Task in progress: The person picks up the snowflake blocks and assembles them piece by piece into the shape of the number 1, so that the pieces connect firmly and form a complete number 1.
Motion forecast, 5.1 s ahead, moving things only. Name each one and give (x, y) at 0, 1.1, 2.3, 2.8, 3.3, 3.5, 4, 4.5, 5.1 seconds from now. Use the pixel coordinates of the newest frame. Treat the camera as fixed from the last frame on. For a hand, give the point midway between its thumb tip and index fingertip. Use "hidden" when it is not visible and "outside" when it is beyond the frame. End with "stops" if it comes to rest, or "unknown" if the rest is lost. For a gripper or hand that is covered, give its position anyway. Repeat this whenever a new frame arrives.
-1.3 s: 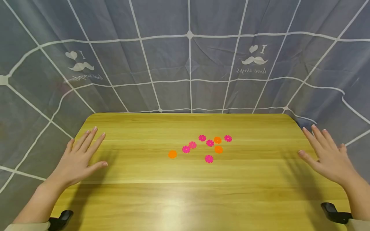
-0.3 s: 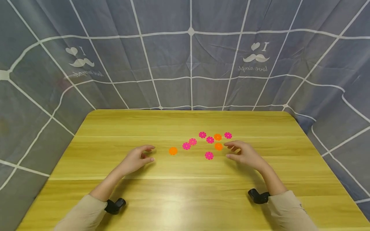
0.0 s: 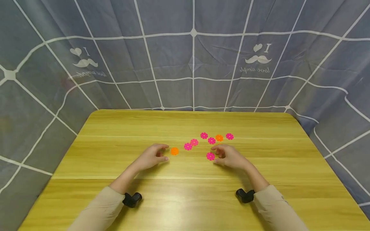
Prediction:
orange snowflake block: (175, 151) (175, 152) (193, 154) (195, 156) (195, 158) (197, 160) (195, 166) stops
pink snowflake block: (210, 156) (211, 156) (201, 151) (201, 152) (200, 153) (201, 155) (199, 158) (198, 160) (197, 157)
left hand: (166, 152) (174, 153) (191, 155) (193, 156) (193, 157) (194, 161) stops
right hand: (211, 157) (208, 158) (200, 152) (200, 153) (199, 155) (199, 156) (197, 159) (199, 154) (220, 145)

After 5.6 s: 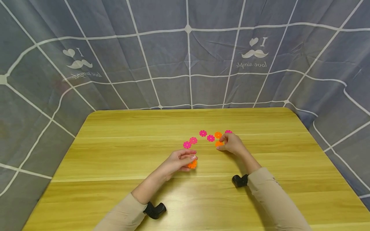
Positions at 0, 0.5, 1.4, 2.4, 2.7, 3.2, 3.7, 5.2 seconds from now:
orange snowflake block: (219, 144) (219, 146) (203, 147) (199, 147) (198, 148) (198, 147) (198, 149) (197, 153)
right hand: (217, 146) (217, 146) (200, 145) (198, 146) (196, 146) (196, 146) (198, 146) (219, 139)

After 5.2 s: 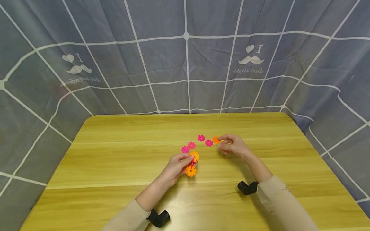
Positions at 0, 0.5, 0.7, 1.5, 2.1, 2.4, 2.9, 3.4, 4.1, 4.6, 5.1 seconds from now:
pink snowflake block: (227, 137) (227, 137) (226, 136) (220, 141) (205, 145) (202, 145) (200, 146) (198, 148) (198, 153) stops
right hand: (217, 143) (227, 137) (225, 137) (219, 140) (203, 144) (200, 144) (198, 145) (196, 150) (194, 153) stops

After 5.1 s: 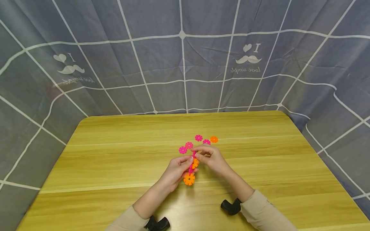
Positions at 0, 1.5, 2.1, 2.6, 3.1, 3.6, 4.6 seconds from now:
orange snowflake block: (189, 179) (188, 180) (191, 180) (190, 181) (190, 182) (189, 183) (190, 188)
pink snowflake block: (191, 171) (190, 172) (192, 172) (192, 173) (192, 173) (192, 174) (193, 179)
orange snowflake block: (195, 163) (192, 164) (195, 164) (196, 165) (196, 166) (196, 166) (197, 172)
pink snowflake block: (194, 155) (192, 155) (195, 156) (196, 156) (196, 157) (196, 158) (197, 163)
orange snowflake block: (214, 139) (214, 139) (214, 139) (214, 142) (207, 150) (201, 151) (199, 156)
right hand: (191, 153) (212, 139) (212, 139) (212, 141) (204, 148) (198, 149) (197, 154)

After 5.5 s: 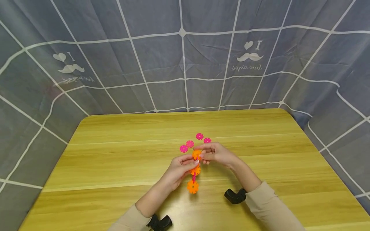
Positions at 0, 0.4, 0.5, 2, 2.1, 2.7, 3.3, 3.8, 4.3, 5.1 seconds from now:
orange snowflake block: (193, 187) (192, 190) (192, 190) (193, 191) (193, 191) (192, 191) (191, 191) (189, 192) (188, 194) (184, 190)
pink snowflake block: (194, 178) (193, 182) (193, 182) (193, 182) (193, 182) (192, 182) (191, 181) (190, 183) (191, 185) (187, 181)
pink snowflake block: (208, 140) (208, 140) (208, 140) (207, 147) (206, 149) (198, 149) stops
right hand: (195, 154) (195, 157) (196, 156) (205, 146) (203, 147) (196, 147) stops

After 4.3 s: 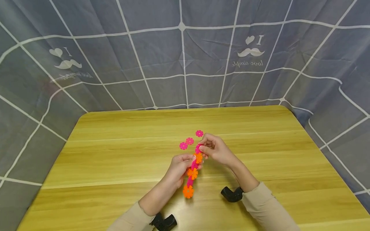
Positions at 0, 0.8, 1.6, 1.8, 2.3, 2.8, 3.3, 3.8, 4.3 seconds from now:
orange snowflake block: (188, 191) (183, 188) (184, 195) stops
pink snowflake block: (190, 182) (186, 179) (187, 185) stops
right hand: (198, 148) (197, 146) (196, 151) (195, 153) (194, 154) (200, 146) (200, 135) (196, 134) (198, 140)

